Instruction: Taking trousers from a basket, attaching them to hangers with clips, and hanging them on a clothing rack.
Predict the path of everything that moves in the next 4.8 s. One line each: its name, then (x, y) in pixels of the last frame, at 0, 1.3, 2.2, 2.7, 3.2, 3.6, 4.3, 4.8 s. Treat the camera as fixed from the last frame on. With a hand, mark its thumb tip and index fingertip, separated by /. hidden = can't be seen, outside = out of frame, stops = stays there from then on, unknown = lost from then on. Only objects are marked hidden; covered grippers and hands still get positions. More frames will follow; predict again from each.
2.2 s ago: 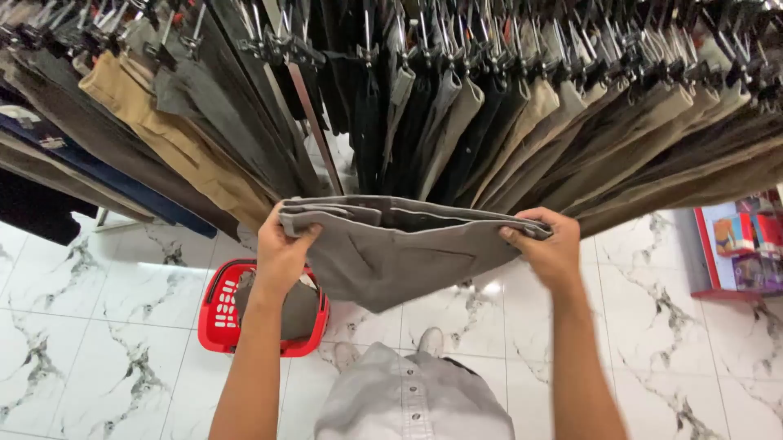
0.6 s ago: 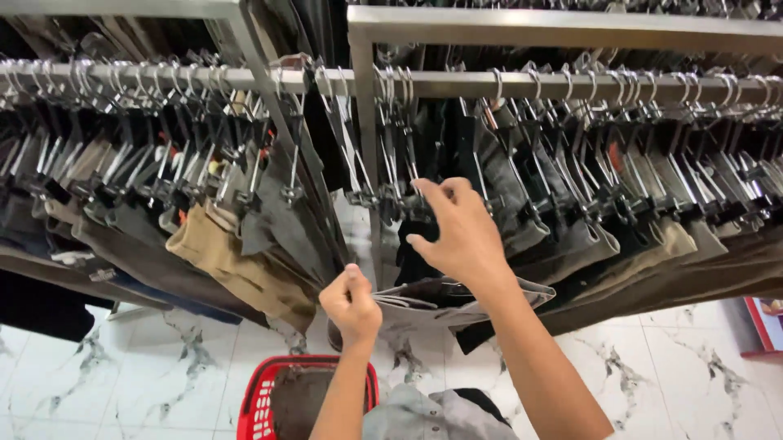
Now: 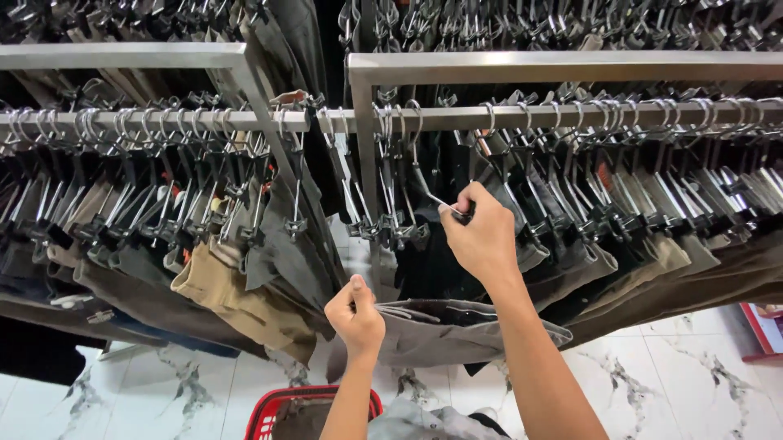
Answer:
grey trousers: (440, 336) (533, 405) outside outside outside outside outside outside
metal and black clip hanger: (422, 181) (572, 320) outside outside (484, 420) (471, 391) (509, 385) (599, 432)
left hand: (350, 276)/(373, 315) (427, 342)/(446, 381) outside outside outside (377, 427)/outside (409, 422)/outside outside
right hand: (448, 211)/(461, 219) (680, 388)/(722, 427) outside outside outside outside (663, 420)/(693, 392) outside

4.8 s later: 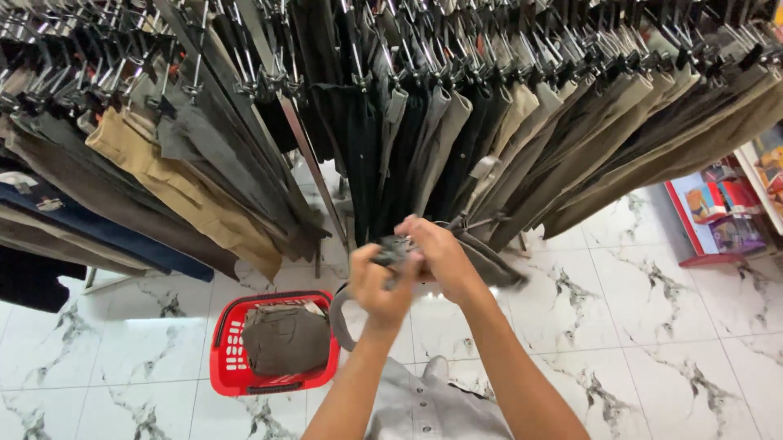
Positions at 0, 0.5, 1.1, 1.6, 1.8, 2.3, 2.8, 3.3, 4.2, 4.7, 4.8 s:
grey trousers: (459, 263) (435, 292) (451, 311) (429, 307) (437, 305) (435, 309) (429, 292) (423, 292) (456, 313) (444, 316) (441, 317)
metal and black clip hanger: (447, 232) (466, 214) (451, 238) (441, 243) (429, 252) (429, 272) (410, 255) (365, 246) (414, 258) (396, 266) (394, 267)
left hand: (414, 252)/(396, 277) (401, 262)/(408, 265) (455, 311)/(487, 252) (436, 280)/(418, 252) (440, 288)/(414, 272) (440, 292)/(430, 285) (423, 271)/(407, 275) (397, 242)/(386, 244) (401, 235)/(425, 220) (395, 193)/(423, 241) (396, 195)/(421, 248)
right hand: (410, 227)/(396, 235) (450, 283)/(439, 271) (480, 298)/(463, 304) (487, 287)/(466, 301) (482, 287)/(459, 301) (474, 292)/(459, 300) (468, 254)/(468, 236) (458, 241)/(459, 236) (445, 253)/(447, 244) (431, 263)/(445, 255) (435, 264)/(447, 259)

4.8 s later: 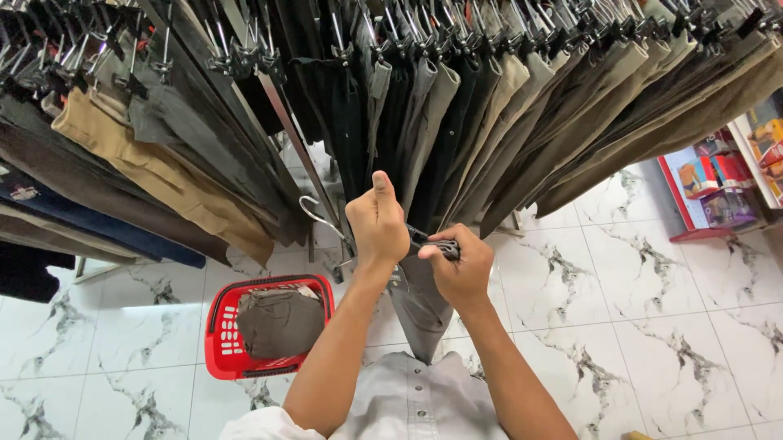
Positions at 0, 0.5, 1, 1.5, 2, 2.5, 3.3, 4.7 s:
grey trousers: (423, 299) (428, 295) (428, 303) (456, 284) (468, 279) (454, 257) (453, 268) (402, 257)
metal and black clip hanger: (373, 251) (358, 247) (362, 250) (409, 226) (407, 236) (468, 212) (485, 219) (479, 210)
left hand: (373, 175)/(401, 230) (380, 179)/(399, 233) (388, 181)/(408, 225) (376, 299)/(381, 311) (420, 233)/(421, 225) (352, 249)/(351, 212) (395, 240)/(385, 207) (370, 216)/(359, 202)
right hand: (417, 246)/(431, 241) (413, 233)/(429, 239) (417, 249)/(428, 230) (473, 225)/(488, 203) (499, 232)/(527, 203) (561, 237)/(586, 216) (588, 238)/(611, 194) (380, 244)/(393, 230)

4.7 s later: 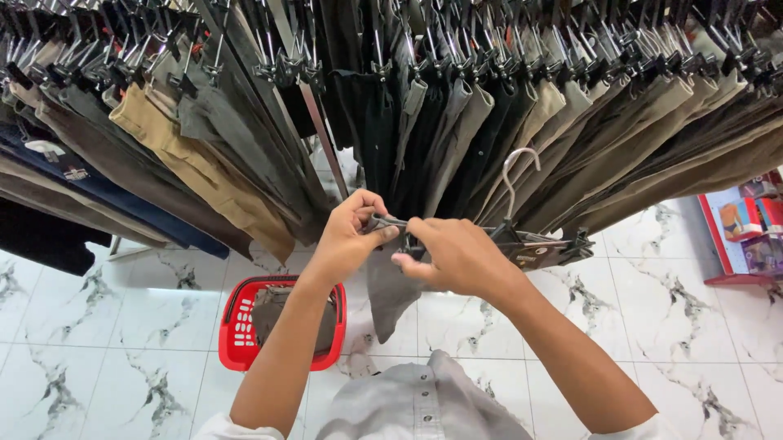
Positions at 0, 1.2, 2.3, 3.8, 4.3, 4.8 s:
grey trousers: (422, 275) (458, 281) (483, 273) (452, 310) (456, 317) (449, 309)
metal and black clip hanger: (504, 236) (512, 223) (513, 243) (521, 262) (524, 263) (522, 257)
left hand: (394, 231)/(385, 216) (436, 257)/(423, 212) (418, 275)/(418, 233) (415, 265)/(410, 250) (418, 264)/(409, 250) (422, 264)/(414, 246)
right hand: (401, 260)/(415, 246) (415, 237)/(431, 225) (404, 256)/(425, 246) (431, 252)/(426, 238) (427, 260)/(429, 252) (429, 262)/(433, 247)

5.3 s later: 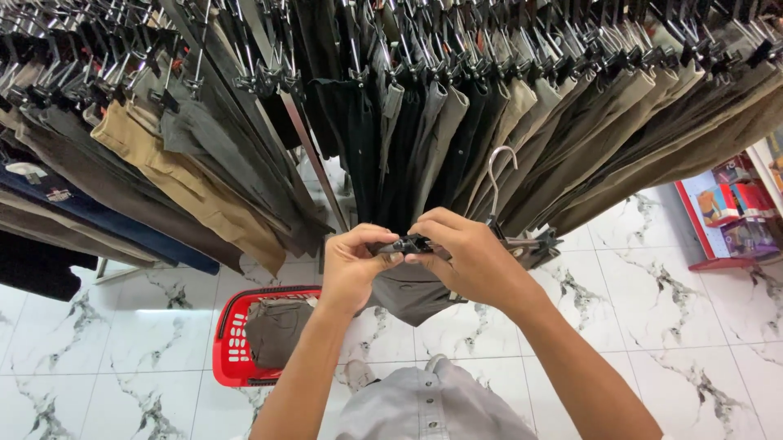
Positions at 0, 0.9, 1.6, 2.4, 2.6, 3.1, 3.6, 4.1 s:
grey trousers: (428, 287) (440, 298) (423, 270) (451, 265) (480, 266) (484, 293) (477, 280) (499, 290)
metal and black clip hanger: (492, 232) (491, 249) (468, 224) (490, 243) (515, 229) (479, 251) (486, 251) (522, 244)
left hand: (413, 260)/(400, 238) (416, 252)/(404, 225) (387, 237)/(377, 232) (456, 361)/(458, 302) (438, 330)/(440, 299) (424, 322)/(424, 301) (414, 322)/(411, 304) (414, 319)/(412, 302)
right hand: (414, 257)/(413, 238) (423, 249)/(417, 235) (455, 227)/(465, 213) (487, 265)/(483, 243) (518, 243)/(516, 234) (482, 267)/(475, 250) (489, 257)/(480, 245) (524, 256)/(520, 236)

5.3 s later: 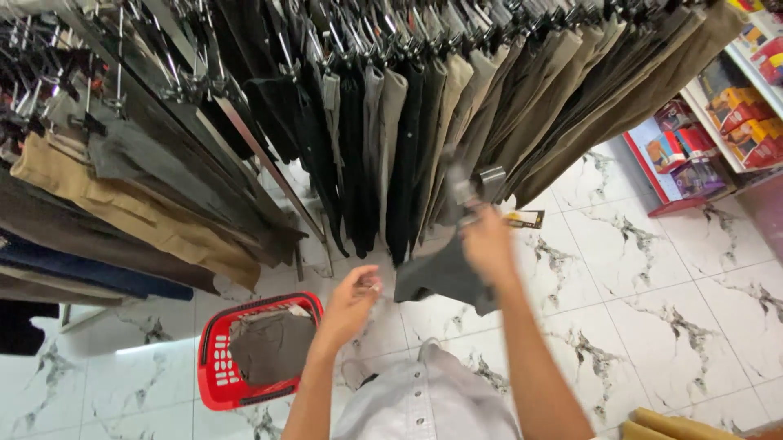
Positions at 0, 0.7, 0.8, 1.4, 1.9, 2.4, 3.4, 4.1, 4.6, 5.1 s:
grey trousers: (453, 257) (381, 264) (377, 279) (367, 268) (318, 255) (258, 164) (264, 116) (249, 76) (261, 75) (271, 88)
metal and black clip hanger: (471, 208) (346, 232) (364, 237) (380, 259) (284, 216) (280, 142) (276, 131) (269, 87) (240, 12) (255, 27)
left hand: (381, 290)/(379, 271) (337, 207)/(343, 216) (376, 235)/(373, 237) (384, 239)/(387, 265) (284, 188)/(301, 204) (283, 126)/(295, 132) (284, 128)/(291, 135) (263, 74)/(276, 85) outside/(250, 4) outside/(259, 12)
right hand: (464, 226)/(465, 204) (508, 210)/(493, 202) (510, 212)/(495, 207) (453, 218)/(443, 215) (372, 213)/(368, 203) (285, 89)/(275, 75) (307, 67)/(288, 47) (286, 76)/(308, 80) (292, 77)/(309, 82) (293, 82)/(308, 79)

